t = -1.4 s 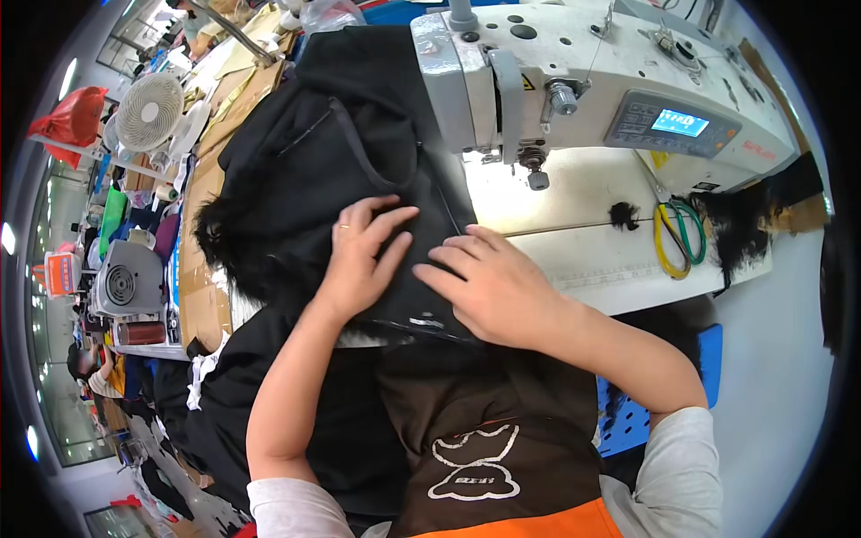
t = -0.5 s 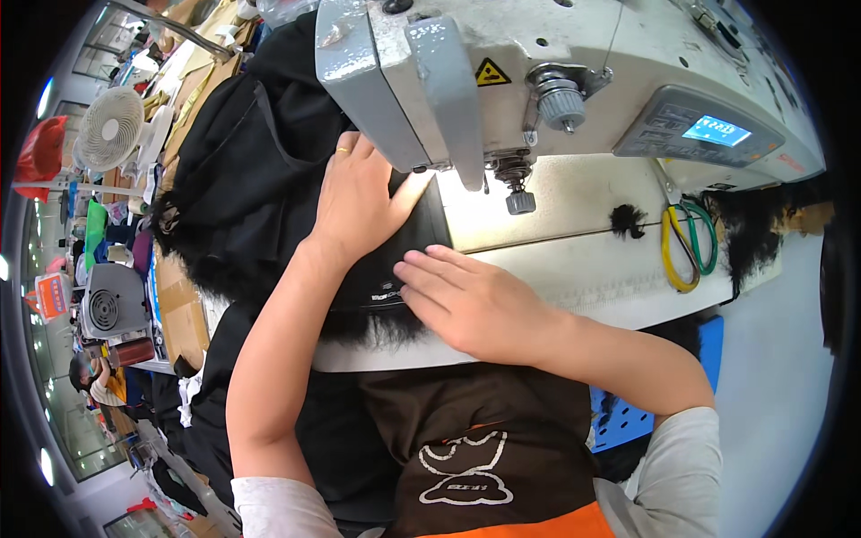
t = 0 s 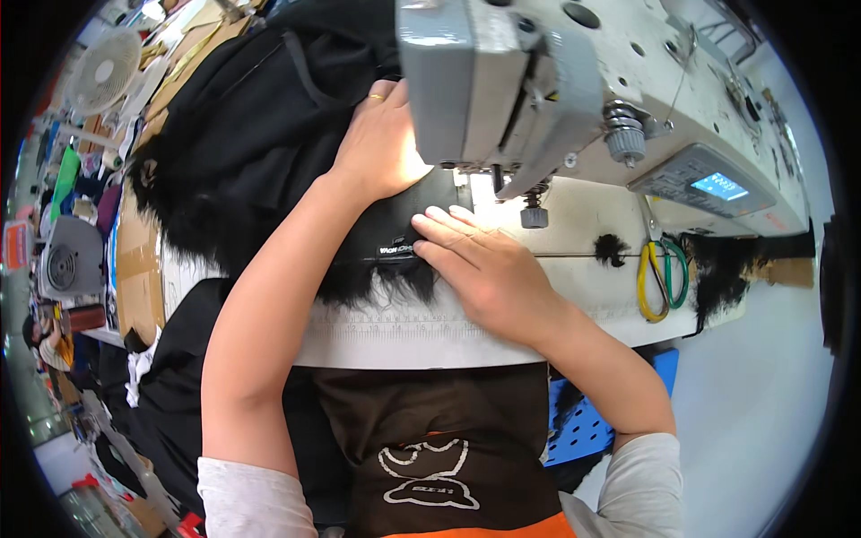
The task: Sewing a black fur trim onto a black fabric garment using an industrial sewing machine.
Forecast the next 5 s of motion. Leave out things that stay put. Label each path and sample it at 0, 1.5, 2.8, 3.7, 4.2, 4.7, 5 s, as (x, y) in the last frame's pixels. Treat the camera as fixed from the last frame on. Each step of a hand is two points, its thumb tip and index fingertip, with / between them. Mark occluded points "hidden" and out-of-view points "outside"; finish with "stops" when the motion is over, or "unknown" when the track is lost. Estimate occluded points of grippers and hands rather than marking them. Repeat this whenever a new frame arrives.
black fur-edged garment: (276, 148) (303, 174) stops
long black fur trim strip: hidden (632, 398) (493, 362) (403, 394) (499, 401) (562, 370) (566, 356)
left hand: (435, 150)/(441, 120) (447, 378)/(468, 374) (467, 440)/(464, 429) (88, 376)/(66, 341) (513, 408)/(523, 381) (486, 420)/(508, 408) (498, 398)/(505, 363)
right hand: (452, 267)/(427, 245) (610, 390)/(619, 385) (482, 442)/(463, 415) (573, 372)/(542, 394) (425, 465)/(417, 425) (611, 312)/(577, 299) (569, 309)/(533, 300)

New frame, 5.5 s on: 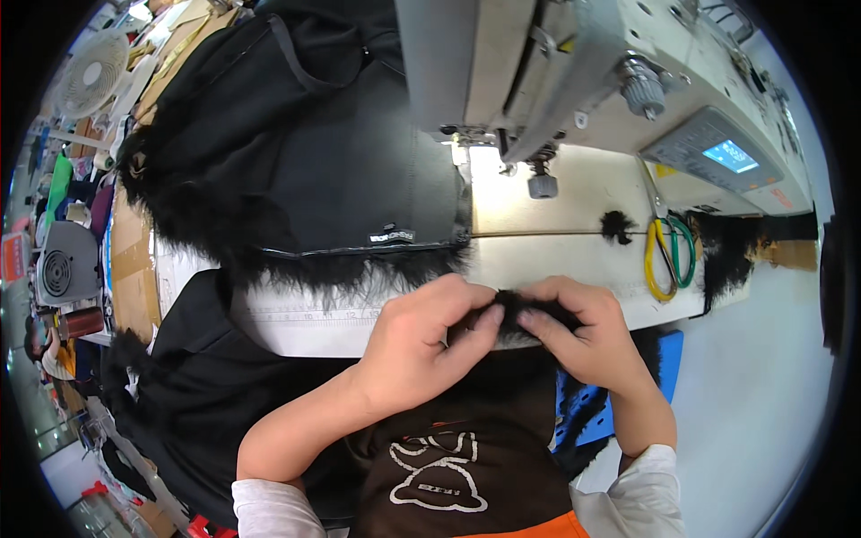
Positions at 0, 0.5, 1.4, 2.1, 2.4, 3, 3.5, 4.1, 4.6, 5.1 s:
black fur-edged garment: (296, 148) (291, 143) (296, 149) (299, 149) (297, 151) (299, 150) (298, 122) (293, 120) stops
long black fur trim strip: (518, 320) (554, 321) (546, 313) (547, 319) (545, 321) (543, 320) (539, 296) (537, 288) stops
left hand: (493, 316)/(490, 303) (431, 260)/(450, 228) (433, 262)/(452, 229) (432, 263)/(453, 233) (435, 263)/(453, 232) (432, 260)/(452, 231) (426, 238)/(452, 199) (418, 221)/(448, 180) (425, 219)/(443, 200) (428, 200)/(438, 187)
right hand: (525, 318)/(522, 295) (525, 240)/(519, 220) (521, 235)/(500, 214) (516, 243)/(507, 220) (513, 238)/(502, 217) (515, 241)/(486, 218) (516, 228)/(484, 205) (529, 218)/(528, 213) (520, 202)/(521, 183) (531, 197)/(529, 194)

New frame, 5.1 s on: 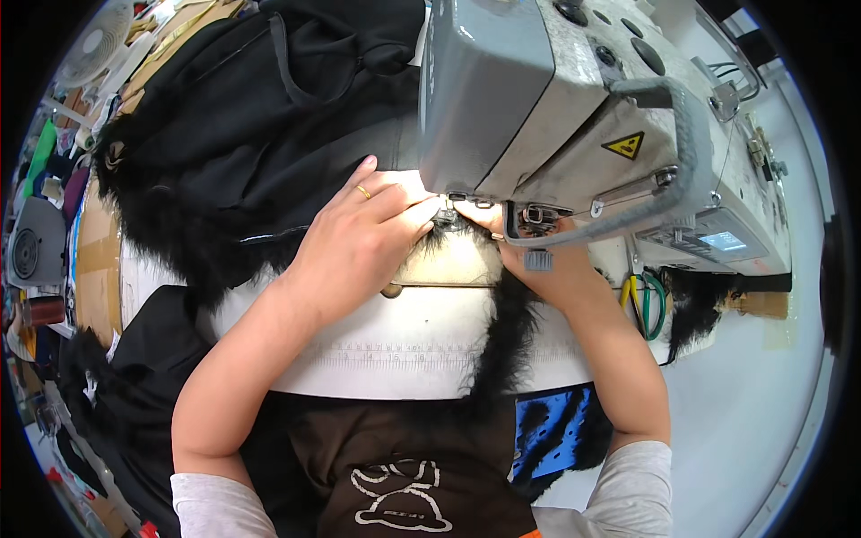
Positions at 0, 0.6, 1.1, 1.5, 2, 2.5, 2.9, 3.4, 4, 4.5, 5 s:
black fur-edged garment: (276, 134) (272, 134) (253, 135) (253, 134) (268, 135) (264, 148) (256, 141) (264, 137) (270, 130) (275, 131) (267, 132)
long black fur trim strip: (507, 334) (501, 363) (399, 259) (355, 345) (389, 353) (395, 357) (384, 352) (373, 345) (374, 340) (372, 343) (362, 341)
left hand: (408, 239)/(420, 226) (415, 260)/(435, 238) (430, 252)/(415, 237) (413, 266)/(425, 247) (407, 262)/(433, 242) (401, 272)/(425, 247) (399, 272)/(423, 236) (390, 252)/(419, 223) (394, 244)/(418, 218) (395, 237)/(413, 220) (382, 247)/(405, 223)
right hand: (510, 242)/(507, 238) (482, 257)/(490, 246) (353, 319)/(359, 297) (346, 396)/(385, 364) (466, 259)/(454, 241) (469, 258)/(456, 240) (466, 262)/(471, 240) (504, 247)/(504, 239) (513, 246)/(503, 234) (493, 240)/(493, 222) (517, 236)/(506, 225)

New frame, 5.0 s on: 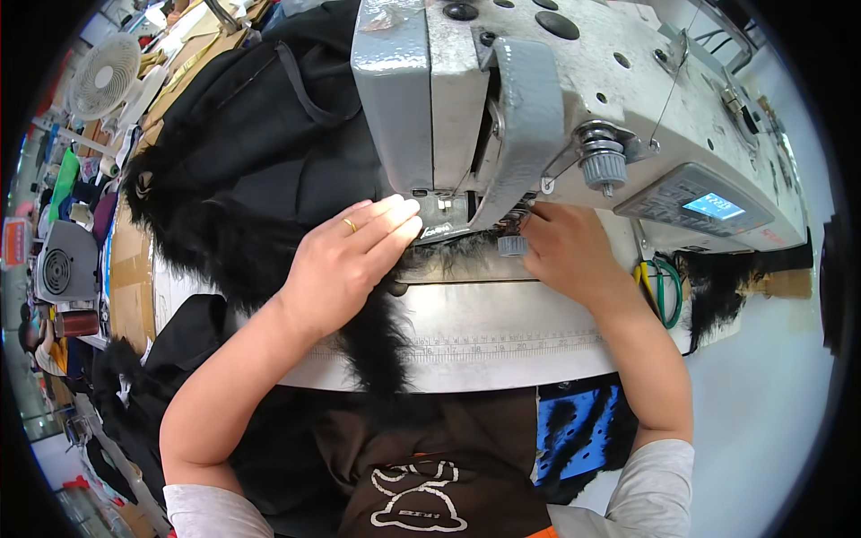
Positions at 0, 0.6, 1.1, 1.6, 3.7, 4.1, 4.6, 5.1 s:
black fur-edged garment: (276, 155) (285, 147) (289, 148) (295, 143) (291, 142) (294, 159) (298, 138) (308, 132)
long black fur trim strip: (374, 339) (378, 335) (385, 335) (388, 335) (370, 337) (379, 360) (358, 338) (364, 328)
left hand: (390, 251)/(409, 227) (406, 247)/(419, 229) (409, 250)/(414, 236) (408, 242)/(406, 238) (405, 237)/(422, 213) (402, 272)/(417, 234) (387, 250)/(425, 217) (390, 241)/(428, 213)
right hand: (520, 232)/(507, 221) (536, 234)/(536, 217) (558, 241)/(560, 225) (559, 238)/(566, 227) (557, 234)/(549, 219) (548, 243)/(511, 221) (565, 250)/(524, 221) (570, 253)/(567, 237)

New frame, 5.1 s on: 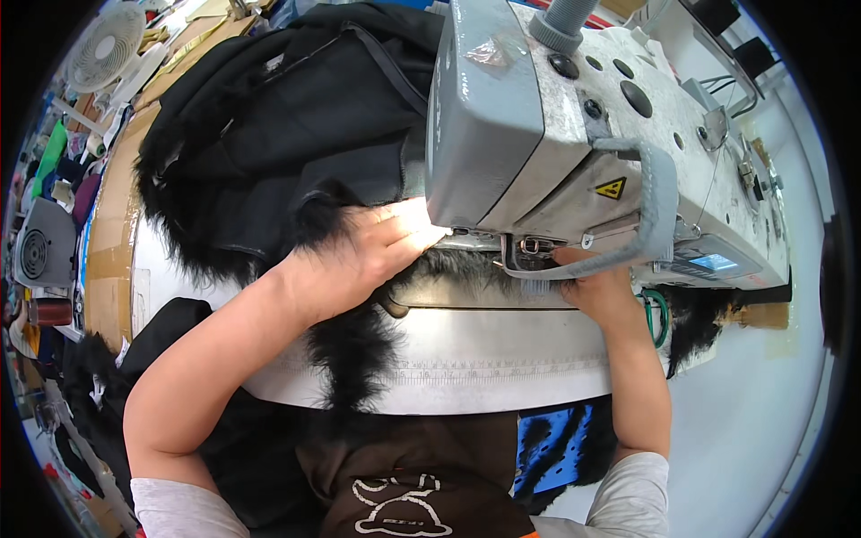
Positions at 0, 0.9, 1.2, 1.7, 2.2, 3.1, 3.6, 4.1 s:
black fur-edged garment: (309, 134) (298, 142) (299, 121) (297, 114) (304, 107) (299, 118) (298, 127) (295, 141)
long black fur trim strip: (352, 343) (373, 326) (374, 319) (376, 320) (382, 303) (380, 311) (371, 342) (358, 345)
left hand: (388, 258)/(430, 233) (331, 295)/(323, 275) (261, 222)/(260, 166) (332, 276)/(328, 248) (360, 180)/(370, 159) (334, 266)/(337, 247) (390, 285)/(408, 252) (393, 271)/(407, 245)
right hand: (558, 279)/(556, 263) (508, 263)/(509, 261) (510, 271)/(514, 269) (504, 268)/(512, 266) (505, 271)/(508, 262) (506, 274)/(504, 268) (504, 261)/(468, 238) (512, 269)/(508, 261)

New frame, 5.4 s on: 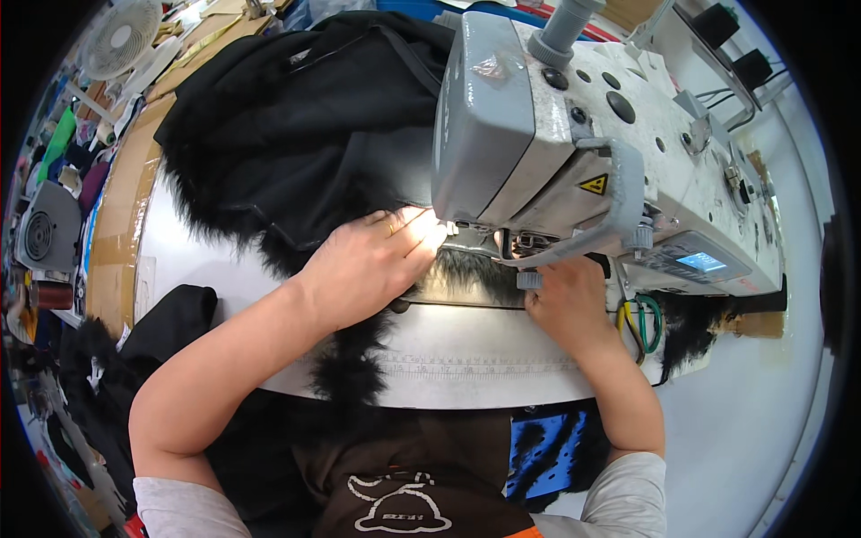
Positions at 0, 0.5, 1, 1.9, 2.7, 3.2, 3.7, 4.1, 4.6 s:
long black fur trim strip: (355, 343) (356, 363) (335, 359) (325, 341) (327, 344) (312, 365) (303, 355) (300, 349) (305, 345)
left hand: (414, 262)/(425, 247) (410, 274)/(422, 249) (387, 278)/(417, 251) (392, 262)/(429, 236) (409, 253)/(430, 230) (393, 282)/(418, 254) (396, 276)/(423, 248) (395, 271)/(417, 247) (403, 261)/(418, 244)
right hand: (534, 276)/(519, 259) (514, 264)/(479, 248) (532, 277)/(504, 253) (554, 283)/(521, 249) (530, 272)/(510, 255) (541, 275)/(508, 255) (556, 274)/(530, 249) (568, 276)/(525, 242) (574, 277)/(528, 237)

